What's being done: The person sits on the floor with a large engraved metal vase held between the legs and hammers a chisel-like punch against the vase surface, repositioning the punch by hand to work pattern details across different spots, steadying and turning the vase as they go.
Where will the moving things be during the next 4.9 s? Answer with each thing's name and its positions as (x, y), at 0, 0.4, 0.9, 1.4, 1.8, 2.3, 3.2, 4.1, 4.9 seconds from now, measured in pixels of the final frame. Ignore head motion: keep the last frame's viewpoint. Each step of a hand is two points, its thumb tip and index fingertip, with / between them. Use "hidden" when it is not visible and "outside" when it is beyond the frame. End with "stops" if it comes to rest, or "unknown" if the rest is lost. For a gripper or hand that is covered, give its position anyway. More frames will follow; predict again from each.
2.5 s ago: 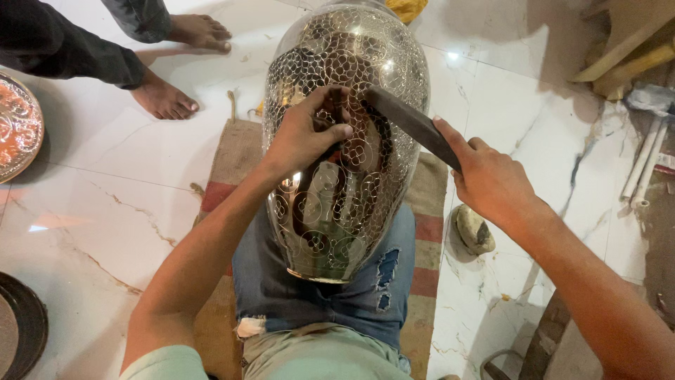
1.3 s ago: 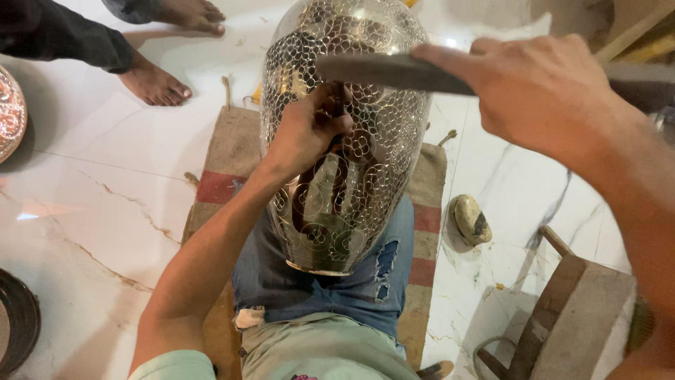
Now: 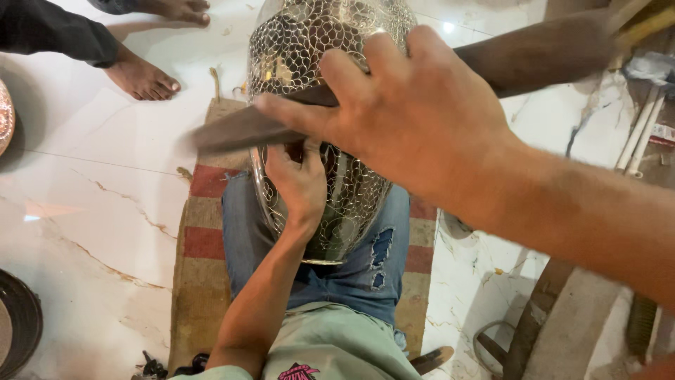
dark wooden mallet stick: (406, 90) (376, 67) (415, 38) (471, 101) (464, 176) (439, 242) (411, 218) (473, 165) (416, 28)
small metal punch: (295, 151) (300, 118) (323, 93) (359, 109) (384, 139) (375, 181) (389, 168) (341, 90) (317, 119)
left hand: (313, 132)/(300, 128) (322, 120)/(313, 114) (340, 113)/(340, 95) (359, 122)/(365, 123) (372, 152)/(360, 152) (354, 185)/(360, 181) (367, 177)/(394, 175) (356, 104)/(359, 82) (331, 130)/(321, 107)
right hand: (355, 115)/(267, 95) (401, 84)/(307, 26) (468, 77)/outside (454, 140)/(485, 73) (428, 196)/(453, 180) (405, 229)/(438, 231) (410, 248)/(428, 213) (441, 194)/(484, 150) (432, 77)/outside

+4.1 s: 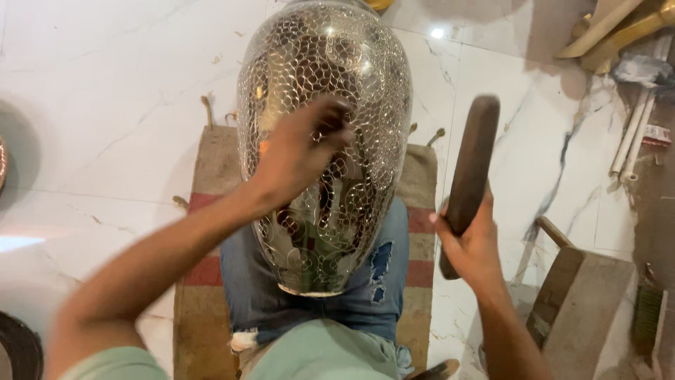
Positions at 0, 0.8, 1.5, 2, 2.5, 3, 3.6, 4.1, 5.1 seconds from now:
dark wooden mallet stick: (468, 185) (403, 68) (476, 189) (442, 258) (399, 225) (435, 234) (448, 160) (489, 115) (452, 148)
small metal punch: (332, 119) (310, 148) (376, 172) (373, 205) (383, 168) (387, 182) (349, 141) (302, 169) (363, 153)
left hand: (348, 133)/(350, 111) (325, 158)/(314, 136) (368, 188)/(385, 171) (359, 212)/(375, 211) (370, 187)/(389, 167) (372, 193)/(389, 190) (355, 153)/(360, 136) (322, 164)/(302, 154) (357, 172)/(371, 148)
right hand: (438, 214)/(478, 169) (422, 112)/(353, 42) (429, 215)/(466, 185) (405, 255)/(441, 250) (392, 258)/(423, 224) (415, 242)/(435, 224) (466, 193)/(459, 139) (449, 126)/(374, 87) (455, 182)/(463, 133)

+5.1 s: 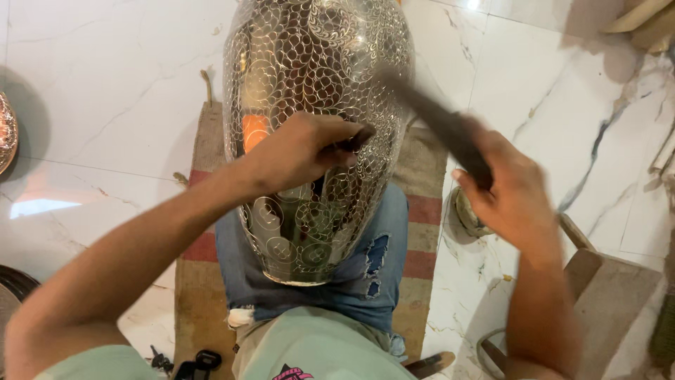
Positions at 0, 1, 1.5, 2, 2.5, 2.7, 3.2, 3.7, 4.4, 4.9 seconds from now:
dark wooden mallet stick: (456, 137) (445, 226) (494, 220) (470, 138) (420, 73) (481, 100) (333, 71) (458, 91) (437, 165) (478, 204)
small metal punch: (356, 139) (390, 139) (386, 159) (355, 129) (286, 144) (296, 154) (292, 150) (344, 126) (370, 146) (378, 164)
left hand: (349, 160)/(365, 134) (379, 159)/(388, 146) (371, 172)/(394, 163) (354, 145)/(372, 115) (313, 143)/(294, 127) (320, 150)/(297, 139) (313, 148)/(299, 139) (345, 148)/(352, 116) (361, 164)/(372, 148) (363, 181)/(376, 169)
right hand: (457, 175)/(469, 121) (407, 241)/(454, 220) (454, 223)/(511, 203) (449, 168)/(474, 120) (459, 112)/(424, 34) (466, 112)/(386, 70) (386, 93)/outside (459, 132)/(466, 65) (441, 193)/(454, 147) (426, 217)/(461, 203)

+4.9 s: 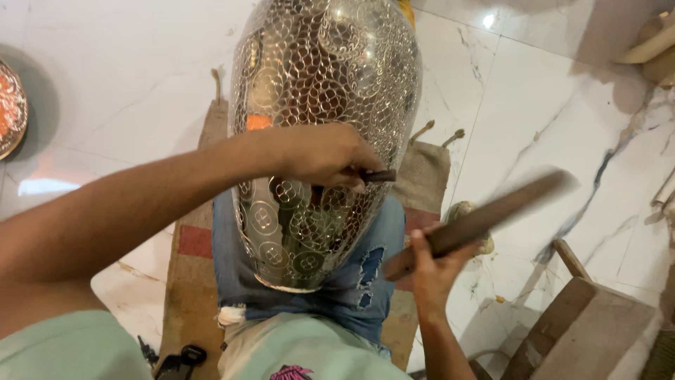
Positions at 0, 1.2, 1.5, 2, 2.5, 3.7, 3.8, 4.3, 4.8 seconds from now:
dark wooden mallet stick: (475, 224) (442, 142) (468, 100) (466, 101) (399, 81) (456, 160) (429, 168) (434, 201) (467, 66)
small metal punch: (377, 176) (351, 134) (308, 144) (295, 157) (307, 141) (353, 121) (364, 135) (378, 151) (331, 128)
left hand: (361, 192)/(374, 181) (351, 155)/(356, 136) (326, 147)/(318, 137) (316, 155)/(299, 145) (318, 149)/(314, 130) (362, 147)/(368, 120) (364, 159)/(377, 130) (364, 168)/(384, 159) (342, 145)/(341, 119)
right hand: (421, 232)/(458, 221) (458, 171)/(455, 120) (461, 109)/(376, 77) (444, 109)/(367, 73) (424, 85)/(341, 51) (438, 193)/(474, 138) (425, 209)/(452, 157) (417, 217)/(444, 183) (449, 120)/(484, 23)

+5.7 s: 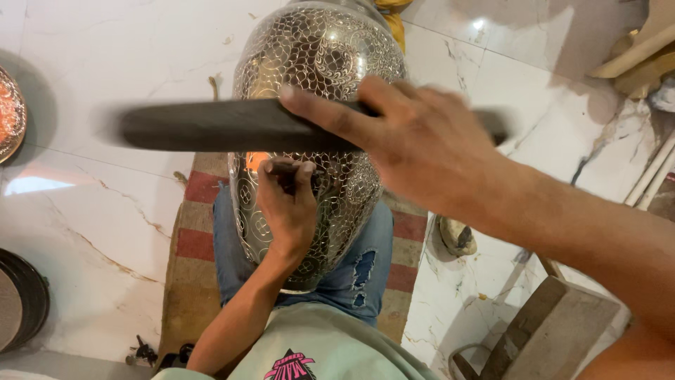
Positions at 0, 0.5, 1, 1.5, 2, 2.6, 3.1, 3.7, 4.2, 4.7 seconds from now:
dark wooden mallet stick: (311, 127) (445, 120) (422, 118) (416, 176) (421, 213) (410, 247) (427, 240) (437, 134) (462, 133) (434, 219)
small metal punch: (286, 170) (298, 159) (326, 143) (355, 147) (371, 171) (381, 187) (374, 185) (328, 141) (344, 140) (372, 172)
left hand: (307, 162)/(292, 163) (316, 153)/(306, 150) (327, 155)/(338, 133) (352, 168)/(366, 142) (355, 184)/(363, 176) (369, 196)/(396, 197) (355, 187)/(370, 190) (336, 158)/(339, 134) (344, 158)/(356, 137) (359, 183)/(370, 178)
right hand: (367, 137)/(291, 98) (418, 133)/(338, 103) (433, 148)/(420, 80) (415, 211)/(432, 154) (399, 233)/(435, 203) (382, 257)/(416, 246) (396, 242)/(413, 235) (447, 160)/(426, 96) (439, 190)/(454, 134) (404, 241)/(442, 218)

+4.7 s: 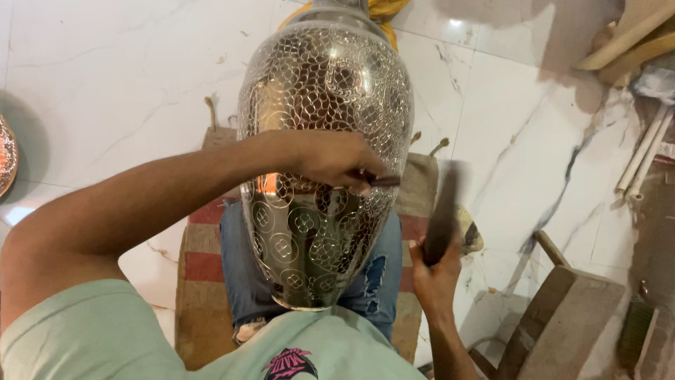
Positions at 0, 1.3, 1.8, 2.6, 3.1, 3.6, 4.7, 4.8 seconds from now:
dark wooden mallet stick: (442, 220) (454, 121) (462, 104) (417, 238) (422, 214) (467, 200) (408, 276) (399, 264)
small metal punch: (381, 180) (314, 161) (340, 150) (378, 208) (381, 161) (379, 161) (214, 289) (220, 291)
left hand: (369, 193)/(379, 187) (333, 166)/(323, 148) (347, 168)/(354, 144) (359, 218)/(376, 213) (373, 180)/(391, 166) (367, 176)/(380, 169) (208, 269)/(200, 263) (213, 273)/(205, 264)
right hand: (414, 244)/(451, 218) (445, 138)/(367, 88) (452, 160)/(447, 95) (402, 257)/(430, 250) (408, 249)/(446, 223) (430, 218)/(473, 187) (397, 270)/(417, 248) (393, 283)/(392, 251)

